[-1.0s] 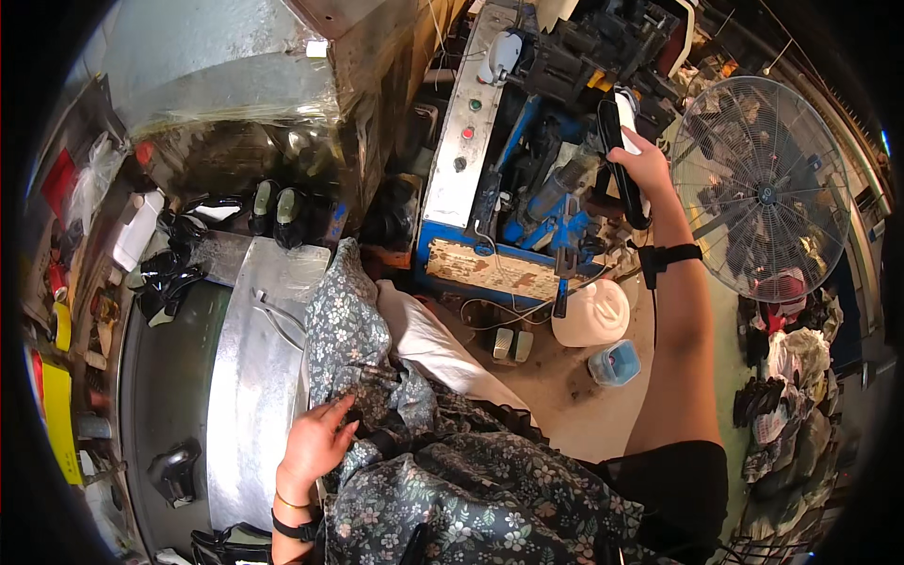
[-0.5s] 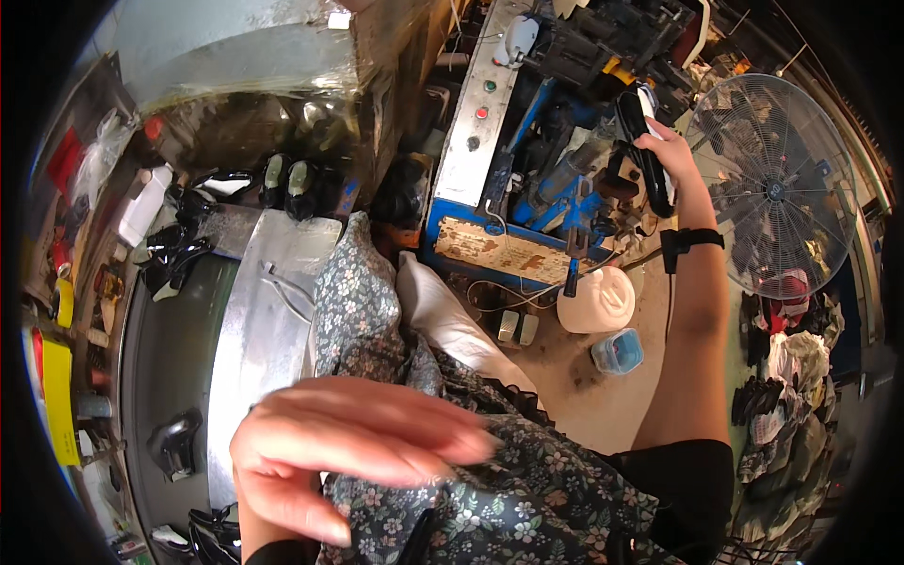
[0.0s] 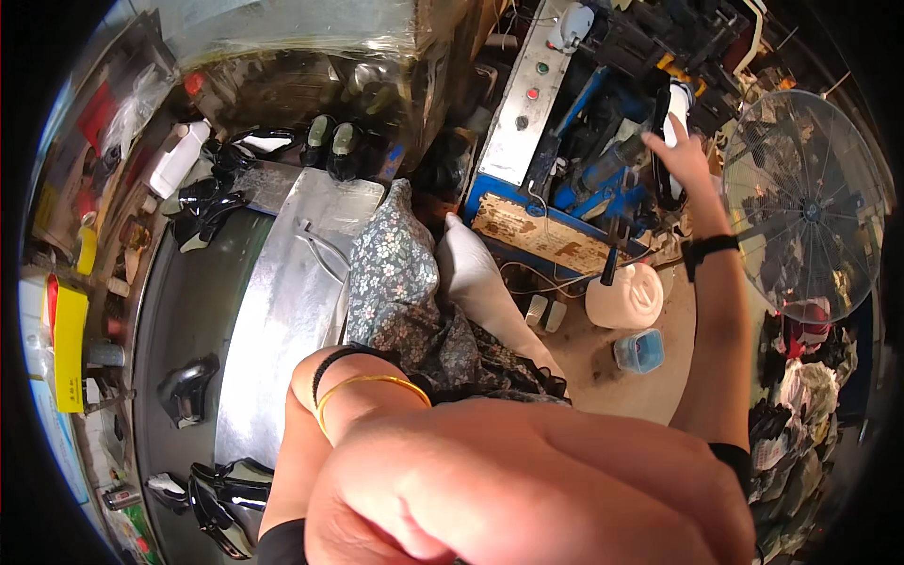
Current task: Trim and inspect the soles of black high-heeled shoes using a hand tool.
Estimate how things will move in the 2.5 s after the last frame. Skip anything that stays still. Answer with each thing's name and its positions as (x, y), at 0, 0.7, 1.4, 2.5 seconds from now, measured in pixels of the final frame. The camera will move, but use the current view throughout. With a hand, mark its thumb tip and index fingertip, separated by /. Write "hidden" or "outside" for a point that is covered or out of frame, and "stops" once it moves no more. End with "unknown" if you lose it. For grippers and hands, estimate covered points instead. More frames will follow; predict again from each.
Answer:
black shoe with white sole: (671, 141) (678, 124) (690, 96) (377, 314)
left hand: outside (512, 300)/(548, 302) (246, 214)/(239, 235) (310, 256)/(336, 243)
right hand: (654, 139)/(678, 117) (663, 113)/(679, 101) (678, 95)/(689, 78) (362, 271)/(354, 256)

